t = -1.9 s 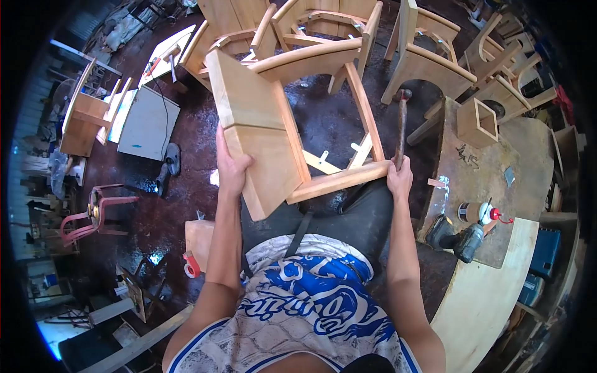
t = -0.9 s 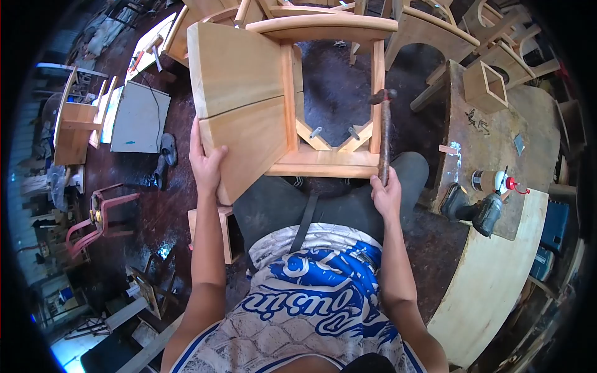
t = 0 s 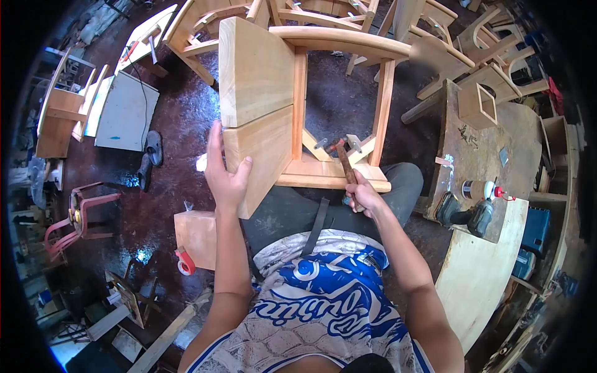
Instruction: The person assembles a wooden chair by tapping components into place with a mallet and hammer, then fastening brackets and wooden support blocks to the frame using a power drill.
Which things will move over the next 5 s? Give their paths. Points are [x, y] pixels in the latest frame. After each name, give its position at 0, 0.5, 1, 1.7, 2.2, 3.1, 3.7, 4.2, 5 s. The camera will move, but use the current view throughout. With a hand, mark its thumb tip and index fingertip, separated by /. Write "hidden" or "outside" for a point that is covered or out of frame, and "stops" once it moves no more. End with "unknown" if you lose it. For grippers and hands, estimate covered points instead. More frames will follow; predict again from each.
ball-peen hammer: [347, 168] [351, 161] [348, 158] [347, 155] [345, 156] [357, 150] [350, 157] [357, 150] [353, 153]
left hand: [246, 158]/[223, 125] [317, 156]/[317, 151] [315, 159]/[315, 158] stops
right hand: [347, 188]/[349, 171] [353, 184]/[355, 167] [348, 178]/[355, 160] [347, 179]/[356, 162] [345, 180]/[354, 163] [355, 173]/[365, 156] [353, 182]/[358, 163] [355, 176]/[364, 157] [353, 174]/[360, 155]

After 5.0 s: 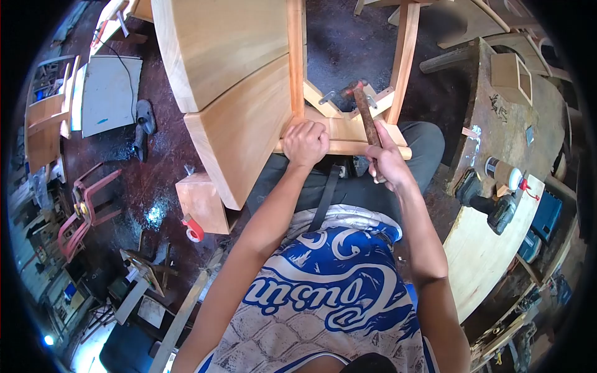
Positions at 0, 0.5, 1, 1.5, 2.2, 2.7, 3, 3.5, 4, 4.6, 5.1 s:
ball-peen hammer: [368, 121] [406, 105] [360, 124] [405, 101] [363, 124] [361, 128] [364, 131] [414, 104] [370, 125] [372, 121] [397, 105]
small metal bracket: [326, 98] [327, 98] [324, 99] [322, 101] [315, 106] [319, 101] [318, 95] [320, 96] [323, 92] [326, 88] [326, 88]
left hand: [319, 129]/[320, 130] [320, 130]/[319, 132] [319, 130]/[321, 130] [319, 130]/[321, 131] [321, 130]/[323, 131] [319, 128]/[322, 126] [320, 122]/[320, 116] [323, 123]/[321, 121] stops
right hand: [367, 150]/[376, 123] [394, 138]/[416, 112] [358, 159]/[369, 133] [394, 143]/[413, 115] [363, 158]/[370, 134] [361, 160]/[370, 136] [364, 159]/[371, 133] [397, 143]/[418, 117] [370, 156]/[379, 130] [370, 153]/[382, 125] [388, 142]/[408, 116]

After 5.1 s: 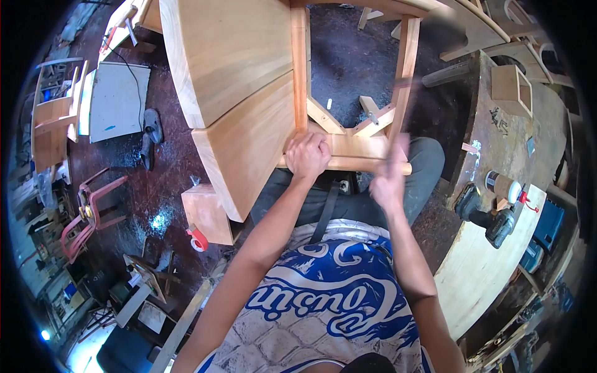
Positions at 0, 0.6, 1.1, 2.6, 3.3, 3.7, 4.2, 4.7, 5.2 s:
wooden chair frame with backrest: [299, 71] [300, 72] [299, 72] [299, 75] [299, 61] [305, 64] [306, 60] [310, 67] [307, 60]
ball-peen hammer: [396, 124] [366, 141] [452, 118] [373, 141] [466, 179] [497, 167] [485, 163] [521, 252] hidden
left hand: [320, 143]/[322, 142] [318, 143]/[322, 143] [317, 144]/[321, 144] [318, 145]/[323, 145] [335, 130]/[335, 115] stops
right hand: [387, 160]/[407, 134] [358, 178]/[368, 145] [420, 160]/[449, 138] [371, 169]/[379, 138] [438, 221]/[464, 203] [478, 183]/[496, 177] [464, 193]/[486, 182] [491, 256]/[507, 260] [486, 224]/[495, 224]

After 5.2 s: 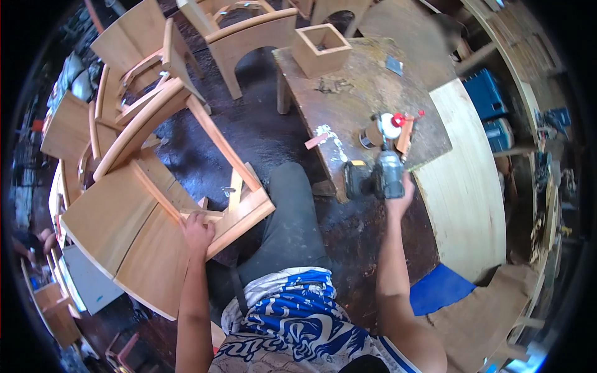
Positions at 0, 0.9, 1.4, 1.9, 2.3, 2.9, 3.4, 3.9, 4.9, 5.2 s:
wooden chair frame with backrest: [158, 195] [157, 194] [158, 196] [158, 195] [158, 195] [160, 196] [159, 199] [166, 204] stops
cordless power drill: [378, 178] [378, 178] [378, 178] [378, 178] [378, 178] [378, 178] [374, 180] [252, 181] [227, 187] [226, 188]
small screw: hidden hidden [358, 49] [381, 110] [381, 109] [380, 103] [291, 144] [206, 193] [203, 214] [201, 214]
left hand: [209, 223]/[204, 216] [207, 219]/[203, 212] [208, 220]/[204, 214] [209, 222]/[205, 216] [209, 223]/[205, 216] [208, 221]/[204, 214] [199, 234]/[200, 230] stops
right hand: [393, 178]/[405, 168] [356, 88]/[360, 95] [357, 45]/[354, 46] [375, 99]/[377, 101] [376, 103]/[378, 106] [393, 207]/[395, 189] [367, 180]/[373, 172] [259, 183]/[260, 173] [230, 189]/[233, 185] [229, 189]/[232, 187]

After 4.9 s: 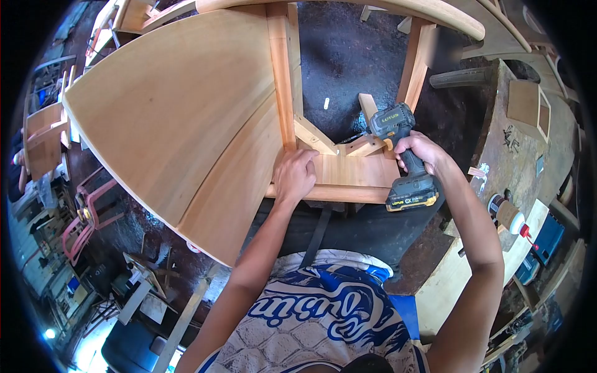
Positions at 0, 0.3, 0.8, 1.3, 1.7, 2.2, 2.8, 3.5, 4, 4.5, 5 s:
left hand: [308, 162]/[314, 155] [308, 160]/[315, 154] [308, 160]/[315, 154] [309, 161]/[315, 154] [308, 152]/[313, 146] [405, 96]/[398, 99] [405, 101]/[397, 98] [402, 102]/[393, 97] [401, 105]/[390, 97] [397, 105]/[386, 99] [395, 106]/[385, 99]
right hand: [396, 148]/[398, 145] [395, 148]/[397, 146] [395, 147]/[397, 146] [394, 146]/[396, 145] [394, 144]/[395, 145] [394, 141]/[394, 142] [394, 144]/[393, 144] [393, 147]/[390, 145] [392, 146]/[389, 144] stops

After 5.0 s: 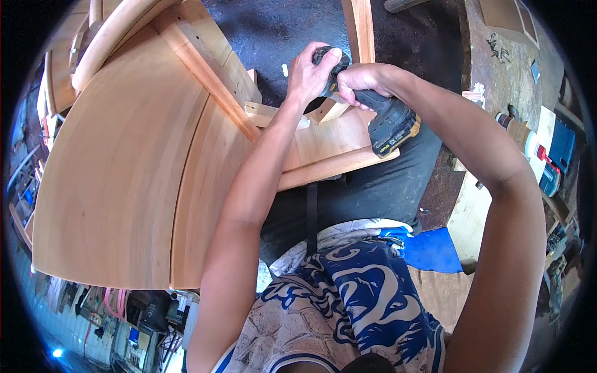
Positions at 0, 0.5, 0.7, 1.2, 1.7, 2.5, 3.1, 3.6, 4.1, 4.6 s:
wooden chair frame with backrest: [217, 90] [217, 90] [217, 90] [210, 79] [211, 78] [208, 82] [198, 63] [196, 53] [200, 35] [211, 27]
cordless power drill: [368, 97] [367, 97] [365, 98] [395, 96] [491, 230] [499, 182] [498, 187] stops
left hand: [340, 52]/[328, 49] [340, 53]/[328, 49] [340, 55]/[327, 51] [285, 72]/[287, 69] [277, 148]/[277, 144] [280, 150]/[275, 147] [274, 138]/[270, 142] [271, 130]/[265, 127] [286, 43]/[287, 41] [287, 72]/[285, 60]
right hand: [349, 102]/[348, 101] [349, 102]/[351, 101] [349, 102]/[350, 101] [385, 103]/[386, 102] [482, 245]/[489, 219] [497, 177]/[500, 178] [378, 199]/[377, 199] [306, 189]/[298, 184] [372, 100]/[372, 94] [377, 100]/[382, 96]

